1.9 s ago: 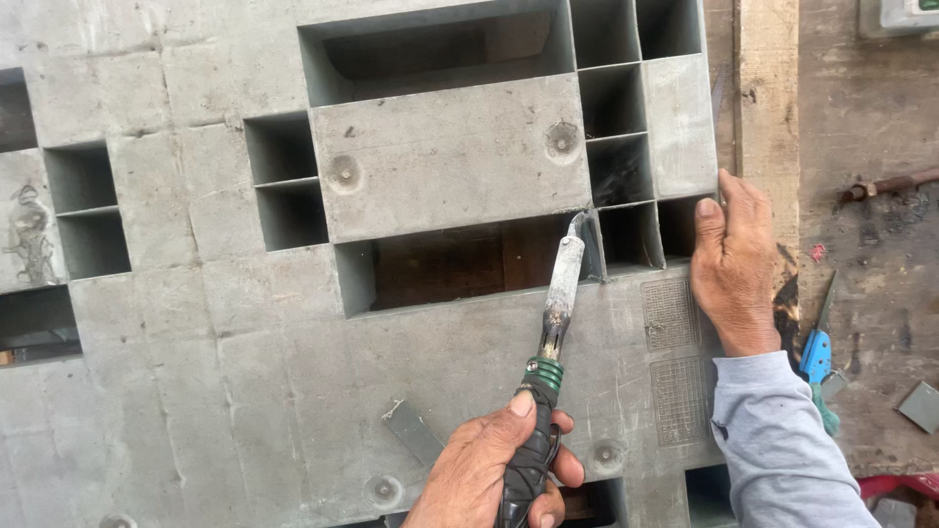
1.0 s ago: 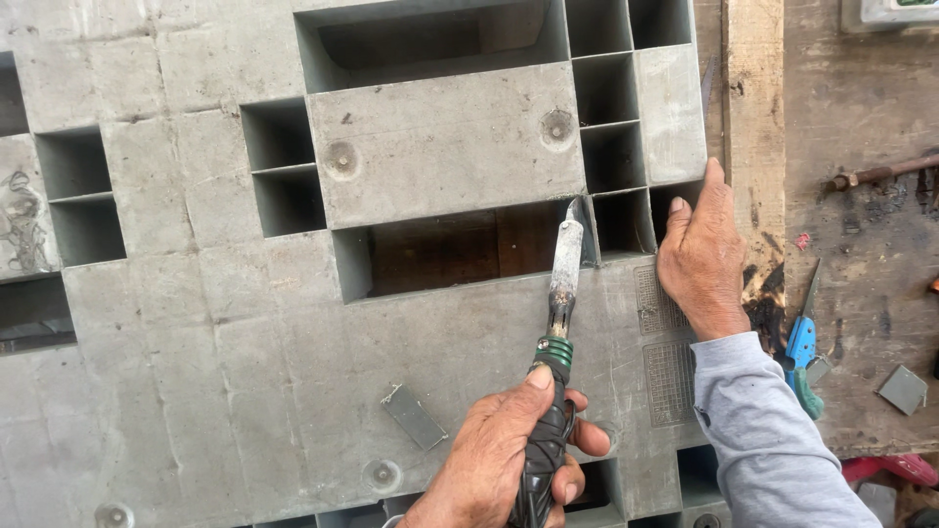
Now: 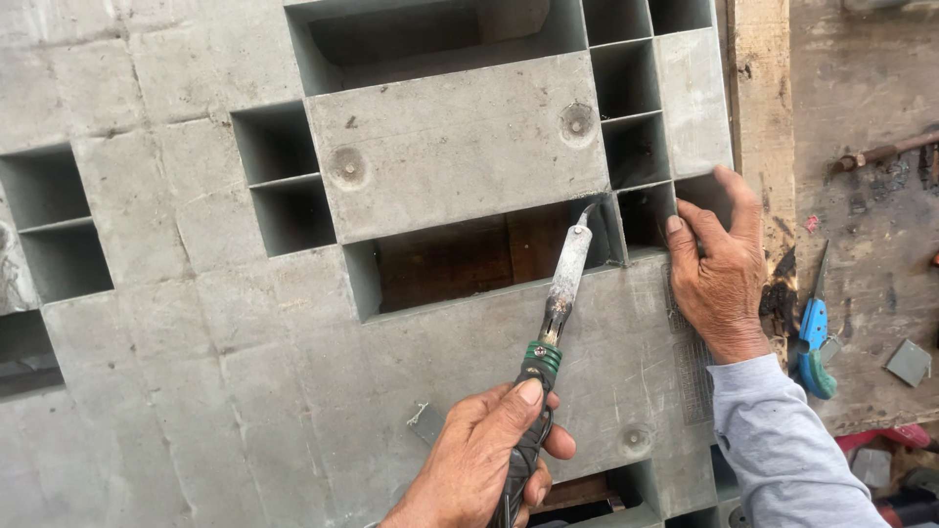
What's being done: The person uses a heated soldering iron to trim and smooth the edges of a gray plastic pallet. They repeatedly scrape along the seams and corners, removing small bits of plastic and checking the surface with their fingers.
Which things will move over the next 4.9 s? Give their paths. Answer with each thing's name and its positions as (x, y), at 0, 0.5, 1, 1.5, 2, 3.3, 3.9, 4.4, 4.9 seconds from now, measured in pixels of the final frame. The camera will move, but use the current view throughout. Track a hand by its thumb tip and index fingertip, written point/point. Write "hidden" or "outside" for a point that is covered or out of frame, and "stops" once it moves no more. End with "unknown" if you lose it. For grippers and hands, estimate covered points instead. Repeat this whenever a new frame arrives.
left hand: (528, 382)/(547, 415) (522, 379)/(541, 407) (518, 381)/(536, 408) (520, 381)/(537, 410) (539, 377)/(550, 419) (523, 392)/(533, 416) (528, 393)/(543, 423) (542, 394)/(553, 443) (556, 390)/(571, 434)
right hand: (672, 221)/(674, 202) (678, 227)/(680, 211) (678, 227)/(674, 212) (679, 227)/(674, 211) (680, 229)/(674, 212) (654, 245)/(654, 240) (624, 268)/(626, 260) stops

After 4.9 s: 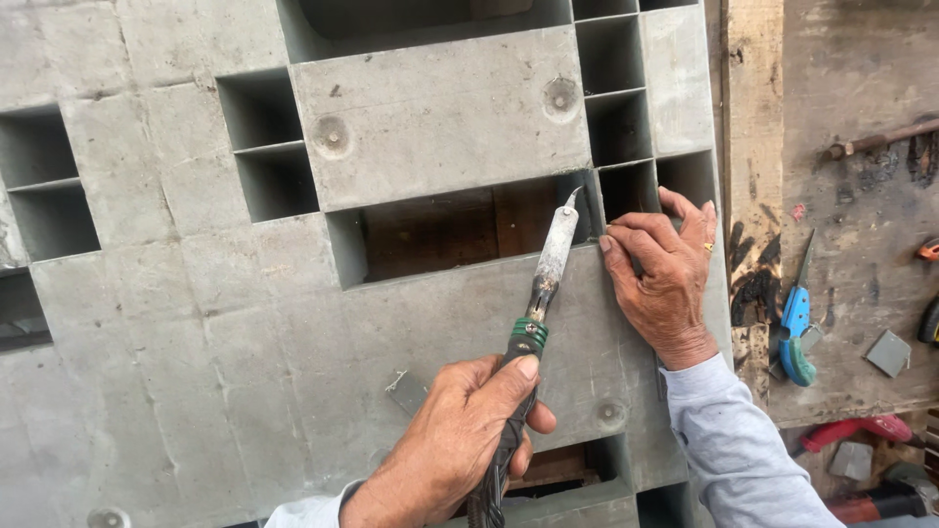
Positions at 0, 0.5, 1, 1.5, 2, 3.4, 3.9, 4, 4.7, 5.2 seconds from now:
soldering iron with black and green handle: (530, 330) (546, 336) (533, 339) (534, 337) (537, 334) (538, 328) (522, 317) (510, 308) (493, 301) (496, 300)
left hand: (526, 359)/(539, 402) (549, 366)/(561, 413) (530, 372)/(548, 411) (528, 373)/(544, 407) (533, 367)/(547, 407) (536, 360)/(546, 411) (516, 343)/(515, 393) (501, 330)/(500, 378) (481, 325)/(479, 376) (480, 320)/(476, 374)

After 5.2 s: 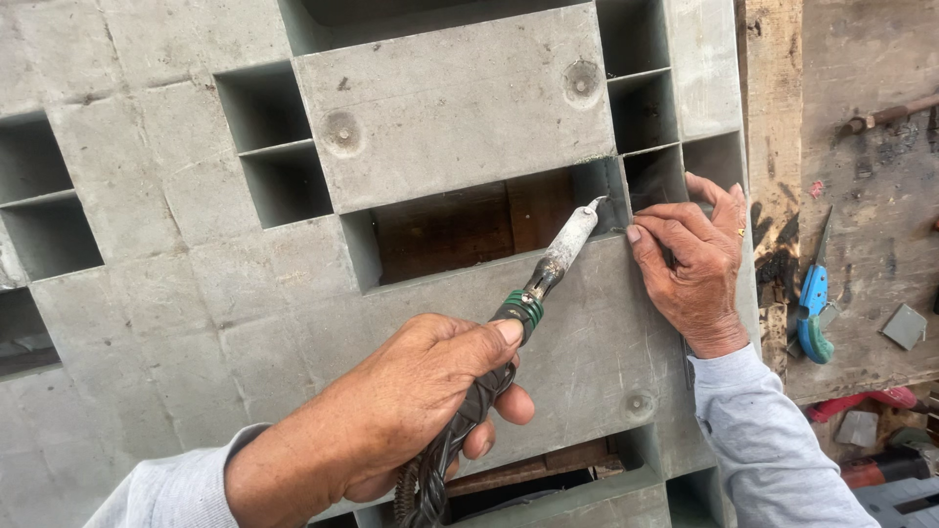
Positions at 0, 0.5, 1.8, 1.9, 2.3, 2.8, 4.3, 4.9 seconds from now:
soldering iron with black and green handle: (522, 307) (525, 309) (524, 308) (523, 304) (503, 289) (488, 298) (490, 292) (487, 290)
left hand: (506, 330)/(505, 387) (507, 333)/(505, 390) (503, 319)/(508, 374) (504, 315)/(504, 368) (484, 299)/(474, 353) (470, 314)/(461, 365) (468, 310)/(447, 371) (468, 307)/(447, 368)

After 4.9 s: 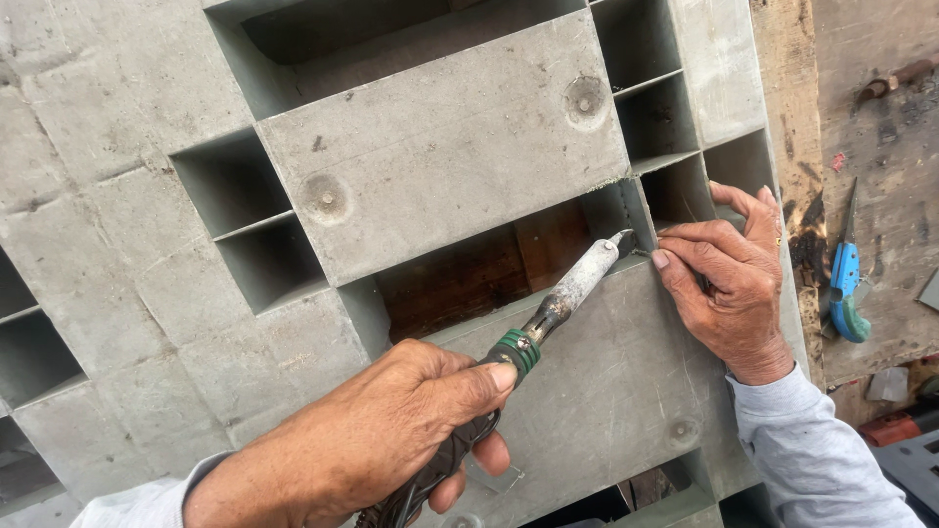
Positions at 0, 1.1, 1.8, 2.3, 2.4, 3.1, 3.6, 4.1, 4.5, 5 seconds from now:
soldering iron with black and green handle: (516, 349) (519, 361) (517, 343) (512, 340) (506, 343) (523, 336) (519, 326) (517, 330) (526, 338) (538, 332)
left hand: (498, 373)/(485, 446) (504, 392)/(482, 460) (512, 366)/(462, 453) (493, 368)/(453, 454) (478, 373)/(440, 457) (480, 366)/(439, 455) (487, 354)/(445, 447) (482, 359)/(441, 446) (487, 359)/(464, 438) (518, 349)/(489, 436)

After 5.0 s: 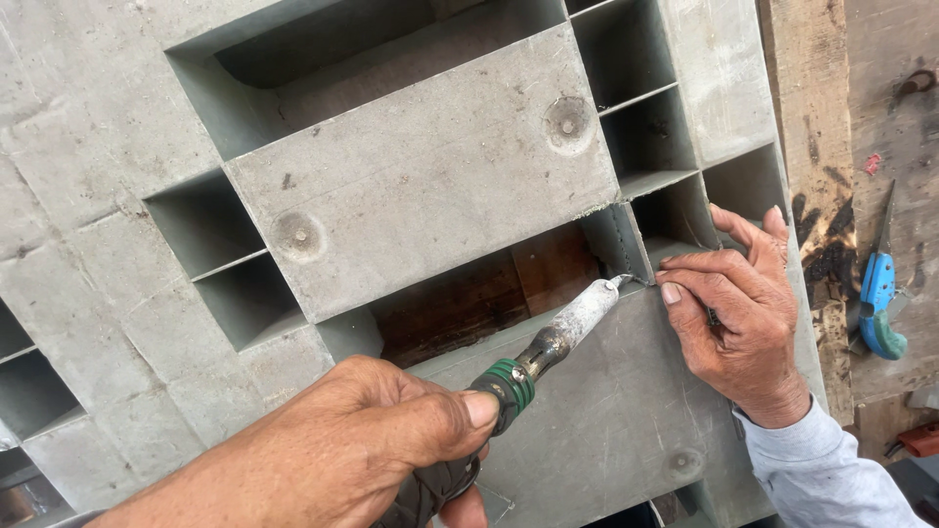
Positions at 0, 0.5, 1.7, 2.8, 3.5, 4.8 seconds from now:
soldering iron with black and green handle: (511, 381) (516, 374) (493, 376) (501, 395) (524, 399) (520, 399)
left hand: (487, 401)/(454, 494) (487, 392)/(429, 493) (468, 412)/(423, 522) (481, 427)/(439, 523) (510, 413)/outside (492, 416)/outside

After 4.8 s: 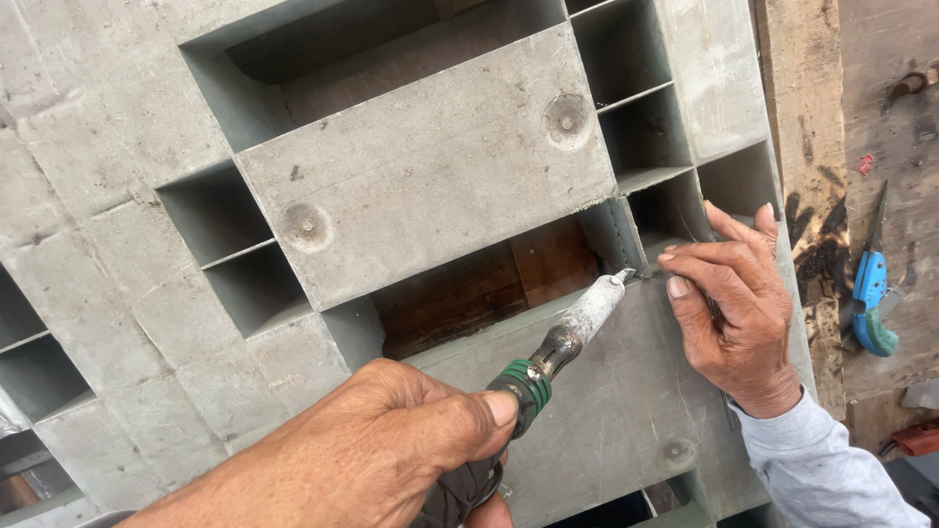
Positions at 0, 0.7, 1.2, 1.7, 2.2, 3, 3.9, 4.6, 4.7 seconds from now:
soldering iron with black and green handle: (528, 383) (532, 383) (514, 396) (548, 489) (906, 466) (919, 406) outside (822, 379) (818, 372)
left hand: (501, 399)/(460, 510) (497, 404)/(456, 511) (459, 422)/(446, 502) outside outside (582, 316)/(555, 317) (539, 279)/(517, 316) (621, 295)/(551, 305) (620, 300)/(550, 305)
right hand: (668, 276)/(664, 265) (665, 282)/(658, 274) (686, 264)/(687, 249) (755, 282)/(760, 258) (900, 524)/(831, 453) outside outside (903, 436)/(807, 358) (905, 426)/(803, 357)

